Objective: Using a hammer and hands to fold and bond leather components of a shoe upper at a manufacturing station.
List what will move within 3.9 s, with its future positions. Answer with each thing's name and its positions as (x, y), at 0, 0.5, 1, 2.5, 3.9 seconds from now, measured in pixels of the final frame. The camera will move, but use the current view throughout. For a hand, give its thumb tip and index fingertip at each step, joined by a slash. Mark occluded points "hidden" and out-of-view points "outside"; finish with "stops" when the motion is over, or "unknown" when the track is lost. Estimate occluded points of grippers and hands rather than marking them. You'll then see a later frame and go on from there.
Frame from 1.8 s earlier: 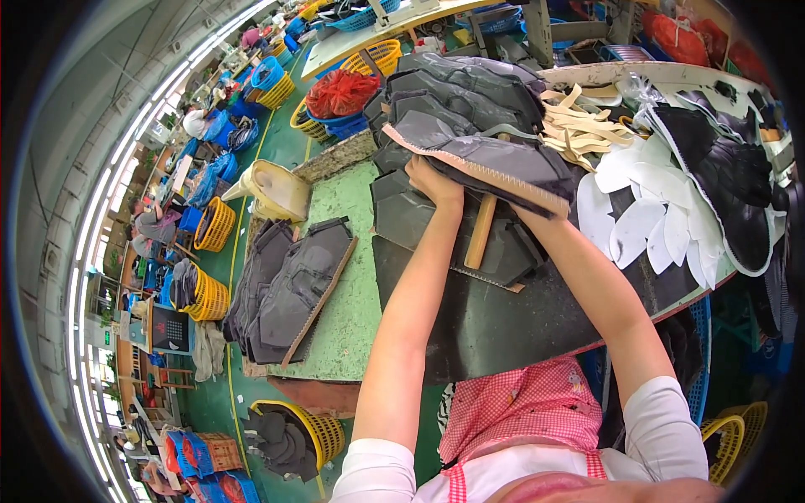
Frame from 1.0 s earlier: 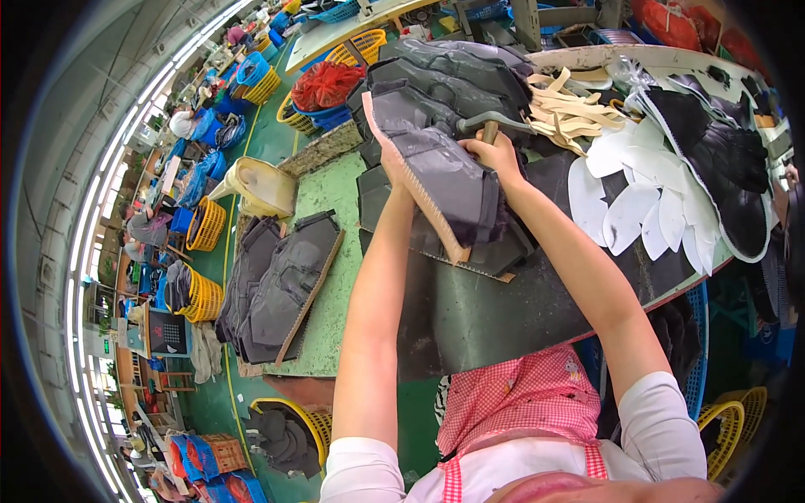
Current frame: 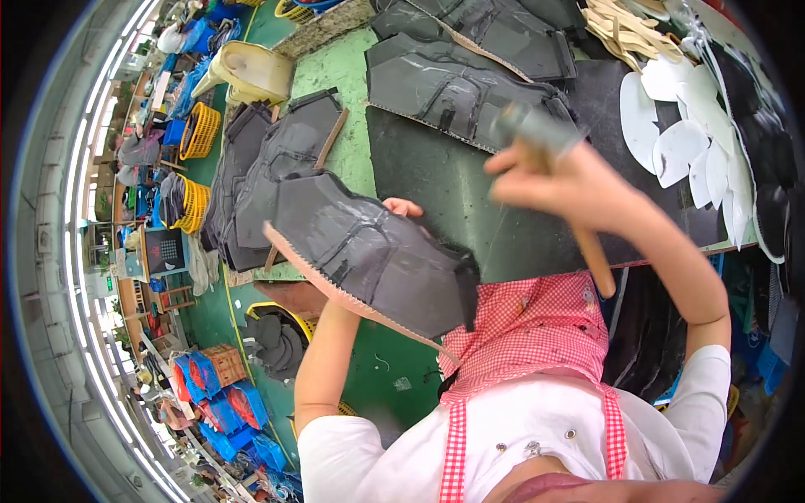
hammer with wooden handle: (553, 163) (572, 187) (611, 291) (595, 283) (557, 289)
dark gray leather shoe upper: (371, 258) (487, 244) (495, 270) (483, 292) (471, 285)
left hand: (398, 208)/(410, 214) (473, 319)/(484, 293) (511, 256)/(527, 221) (518, 248)/(529, 238) (476, 245)/(489, 235)
right hand: (501, 191)/(508, 151) (549, 232)/(555, 200) (590, 293)/(606, 276) (579, 271)/(580, 246) (542, 288)/(549, 255)

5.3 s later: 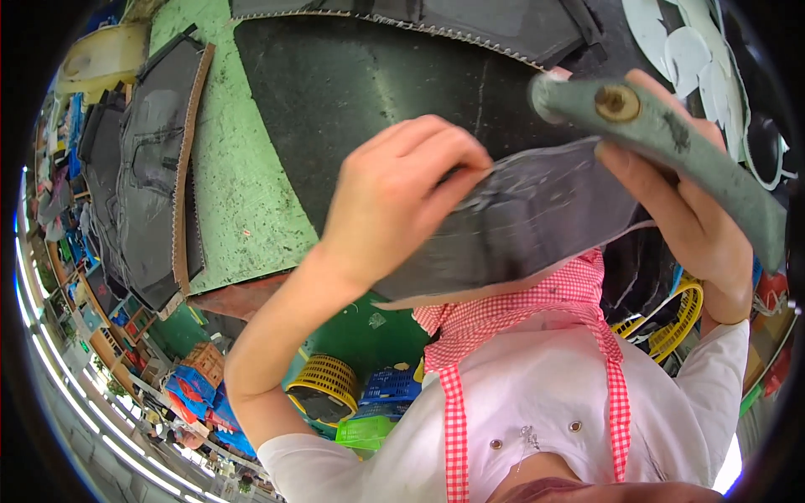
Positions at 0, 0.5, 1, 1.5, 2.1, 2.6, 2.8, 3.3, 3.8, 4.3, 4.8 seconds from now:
hammer with wooden handle: (654, 128) (599, 189) (563, 207) (586, 164) (531, 228) (531, 205) (527, 201) (510, 206) (487, 226) (570, 58) outside
dark gray leather shoe upper: (503, 226) (531, 238) (520, 237) (539, 227) (546, 209) (537, 246) (529, 243) (515, 243) (508, 258) (551, 209) (163, 155)
left hand: (473, 174)/(478, 164) (493, 179)/(509, 168) (472, 173)/(485, 156) (468, 197)/(481, 176) (447, 200)/(456, 184) (426, 199)/(433, 188) (424, 202)/(433, 188) (411, 202)/(413, 186) (422, 210)/(421, 202) (476, 237)/(475, 193) (234, 72)/outside
right hand: (598, 166)/(607, 119) (589, 181)/(595, 146) (568, 199)/(568, 167) (564, 189)/(571, 154) (556, 209)/(537, 169) (539, 224)/(522, 188) (526, 221)/(526, 187) (509, 233)/(502, 190) (508, 225)/(494, 182) (537, 95)/(536, 74) outside

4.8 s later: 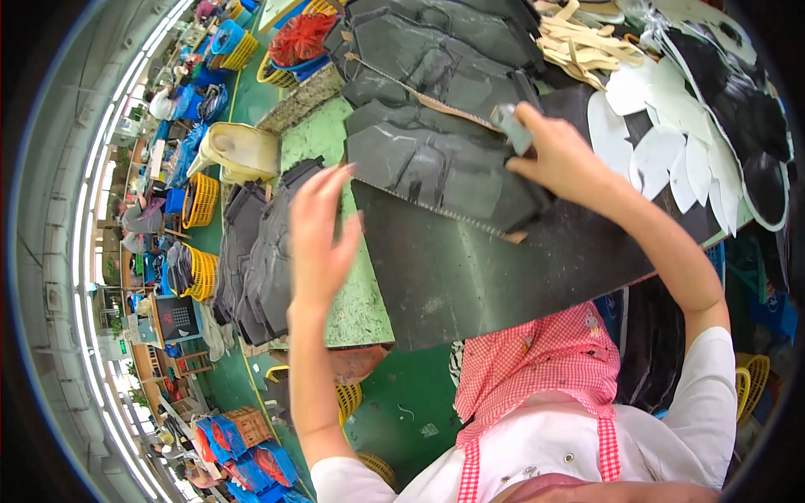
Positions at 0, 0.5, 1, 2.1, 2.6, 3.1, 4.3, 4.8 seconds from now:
hammer with wooden handle: (516, 131) (591, 215) (589, 287) (577, 279) (557, 268) (549, 286) (518, 307) (522, 314)
dark gray leather shoe upper: (438, 166) (497, 335) (492, 332) (489, 344) (484, 348) (484, 348) (490, 352) (494, 354)
left hand: (349, 221)/(346, 173) (472, 329)/(481, 282) (510, 281)/(512, 264) (508, 287)/(509, 279) (496, 305)/(501, 289) (486, 308)/(492, 293) (462, 323)/(462, 312) (459, 326)/(456, 317)
right hand: (513, 166)/(520, 127) (568, 260)/(561, 230) (582, 309)/(584, 276) (566, 293)/(562, 269) (552, 291)/(551, 274) (557, 311)/(536, 274) (515, 320)/(511, 295) (509, 324)/(502, 298)

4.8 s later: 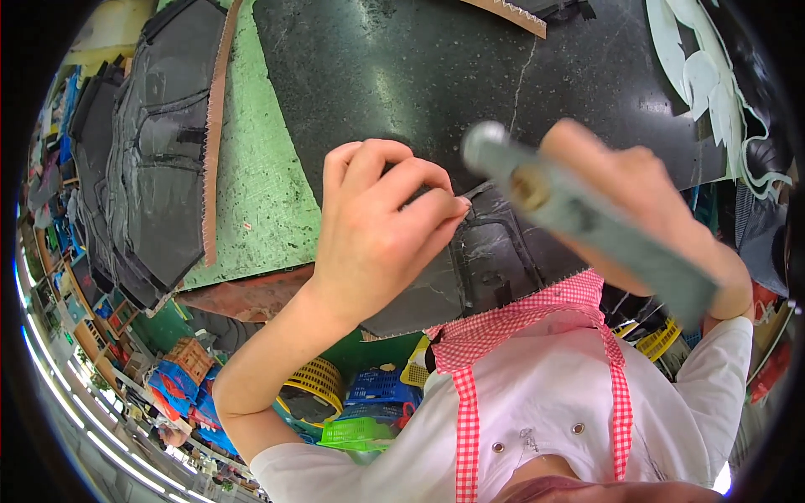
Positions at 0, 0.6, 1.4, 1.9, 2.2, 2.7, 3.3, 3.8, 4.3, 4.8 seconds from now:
hammer with wooden handle: (572, 214) (520, 212) (479, 252) (645, 198) (667, 214) (629, 179) (576, 160) (560, 188) (531, 241) (550, 189)
dark gray leather shoe upper: (491, 258) (493, 256) (485, 274) (491, 248) (528, 227) (562, 206) (561, 208) (560, 229) (558, 189) (554, 219)
left hand: (446, 218)/(447, 207) (411, 222)/(416, 208) (414, 234)/(412, 228) (414, 226)/(411, 171) (464, 240)/(457, 211) (490, 182)/(497, 161) (472, 196)/(479, 183) (440, 219)/(453, 199) (429, 223)/(438, 203) (442, 231)/(443, 222)
right hand: (544, 225)/(546, 186) (524, 230)/(514, 190) (508, 238)/(495, 199) (604, 212)/(633, 189) (604, 234)/(633, 193) (605, 199)/(616, 167) (578, 197)/(565, 144) (557, 229)/(543, 181) (536, 246)/(535, 207) (531, 215)/(531, 187)

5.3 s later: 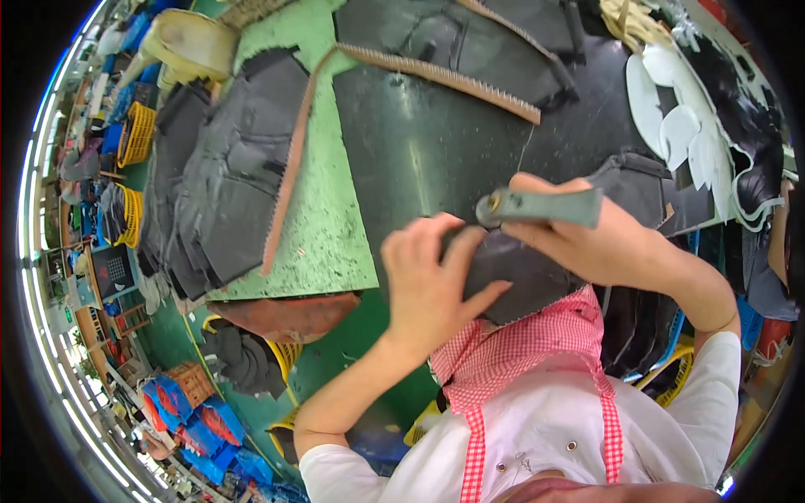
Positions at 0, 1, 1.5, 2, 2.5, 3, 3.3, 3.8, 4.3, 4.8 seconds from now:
hammer with wooden handle: (535, 206) (608, 21) (657, 55) (501, 33) (599, 53) (619, 258) (619, 271) (621, 234) (602, 255) (608, 217)
dark gray leather shoe upper: (553, 258) (248, 169) stops
dark gray leather shoe upper: (440, 43) (440, 43) (489, 135) (493, 145) (485, 257) (490, 288) (480, 286) (483, 298) stops
stack of gray leather uppers: (528, 23) outside outside (491, 63) stops
left hand: (489, 276)/(481, 244) outside (382, 17)/outside (472, 107)/(463, 84) (456, 247)/(449, 220) (551, 220)/(556, 197) (545, 213)/(548, 200) (532, 221)/(554, 214) (529, 216)/(538, 207) (517, 230)/(535, 210)
right hand: (519, 228)/(517, 210) outside outside (495, 55)/(525, 13) (574, 66)/(580, 41) (607, 273)/(616, 243) (610, 277)/(612, 244) (612, 233)/(613, 213) (599, 255)/(604, 225) (598, 239)/(598, 209)

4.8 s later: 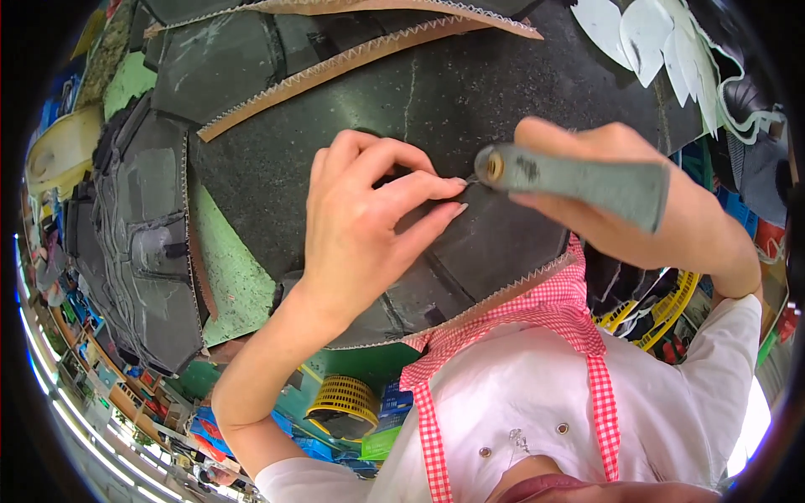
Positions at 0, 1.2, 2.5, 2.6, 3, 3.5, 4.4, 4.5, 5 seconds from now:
hammer with wooden handle: (553, 175) (579, 197) (573, 290) (578, 281) (527, 305) (527, 210) (587, 116) (590, 103) (637, 133)
dark gray leather shoe upper: (425, 277) (450, 279) (425, 291) (426, 286) (378, 266) (394, 250) (412, 238) (413, 230) (406, 237)
left hand: (435, 208)/(449, 182) (434, 240)/(424, 220) (404, 343)/(429, 356) (403, 342)/(431, 361) (420, 356)/(450, 366) (415, 336)/(425, 334) (419, 318)/(436, 317) stops
right hand: (543, 206)/(536, 168) (537, 238)/(561, 211) (537, 321)/(543, 271) (549, 330)/(539, 271) (500, 321)/(497, 281) (469, 271)/(455, 227) (555, 112)/(561, 70) (562, 98)/(567, 62) (488, 264)/(498, 247)

